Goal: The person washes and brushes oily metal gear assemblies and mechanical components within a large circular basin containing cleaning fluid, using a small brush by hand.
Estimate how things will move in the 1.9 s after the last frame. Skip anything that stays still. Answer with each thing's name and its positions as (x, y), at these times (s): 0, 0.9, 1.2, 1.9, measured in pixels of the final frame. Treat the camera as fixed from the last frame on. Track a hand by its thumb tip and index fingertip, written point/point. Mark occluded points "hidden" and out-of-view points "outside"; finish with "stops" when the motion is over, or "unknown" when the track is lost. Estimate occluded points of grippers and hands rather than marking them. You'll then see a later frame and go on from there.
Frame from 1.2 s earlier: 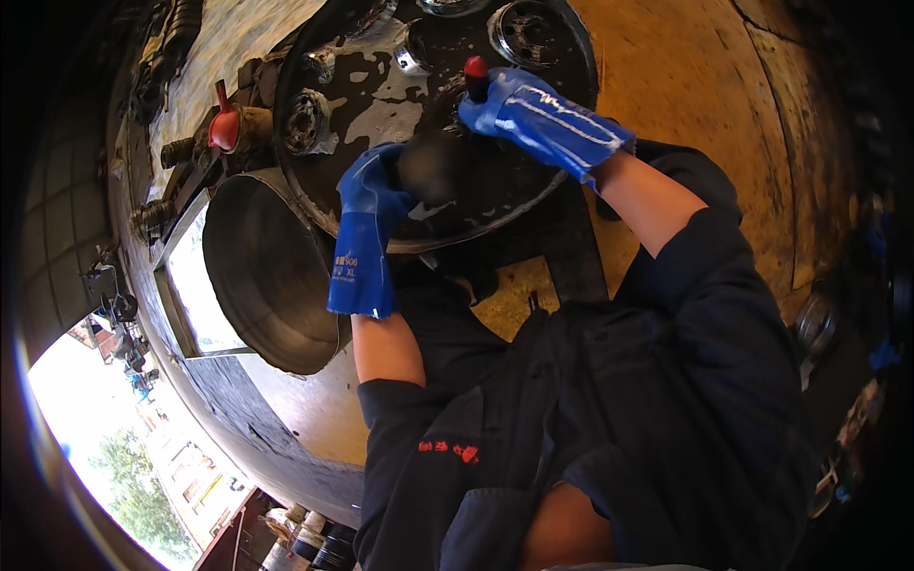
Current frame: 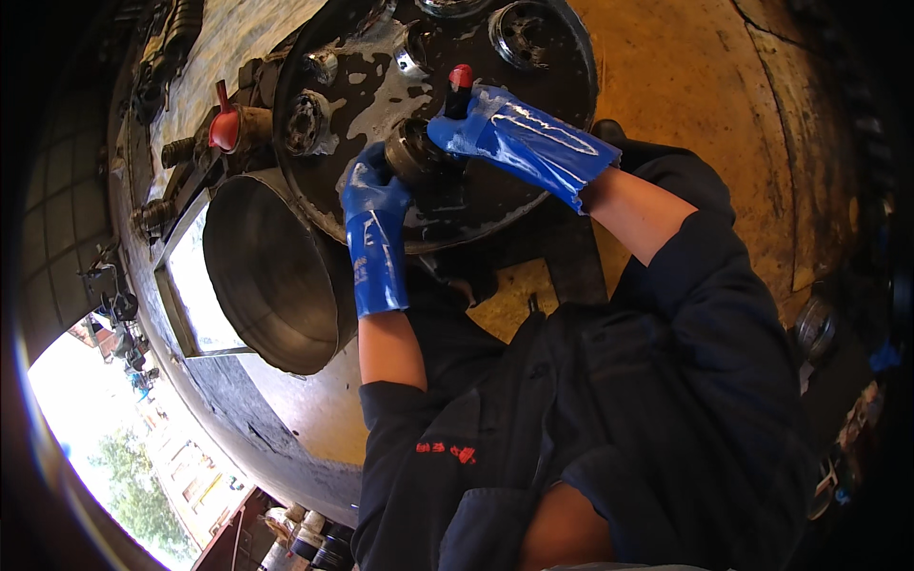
large round metal gear assembly: (421, 153) (412, 153) (414, 157) (365, 170)
small brush with red-tipped handle: (457, 97) (467, 99) (505, 149) (525, 136)
left hand: (409, 171)/(372, 149) (404, 159)/(404, 160) (406, 162)/(405, 162) (370, 186)/(361, 169)
right hand: (439, 134)/(458, 138) (458, 113)/(469, 118) (505, 150)/(505, 138) (513, 149)/(528, 134)

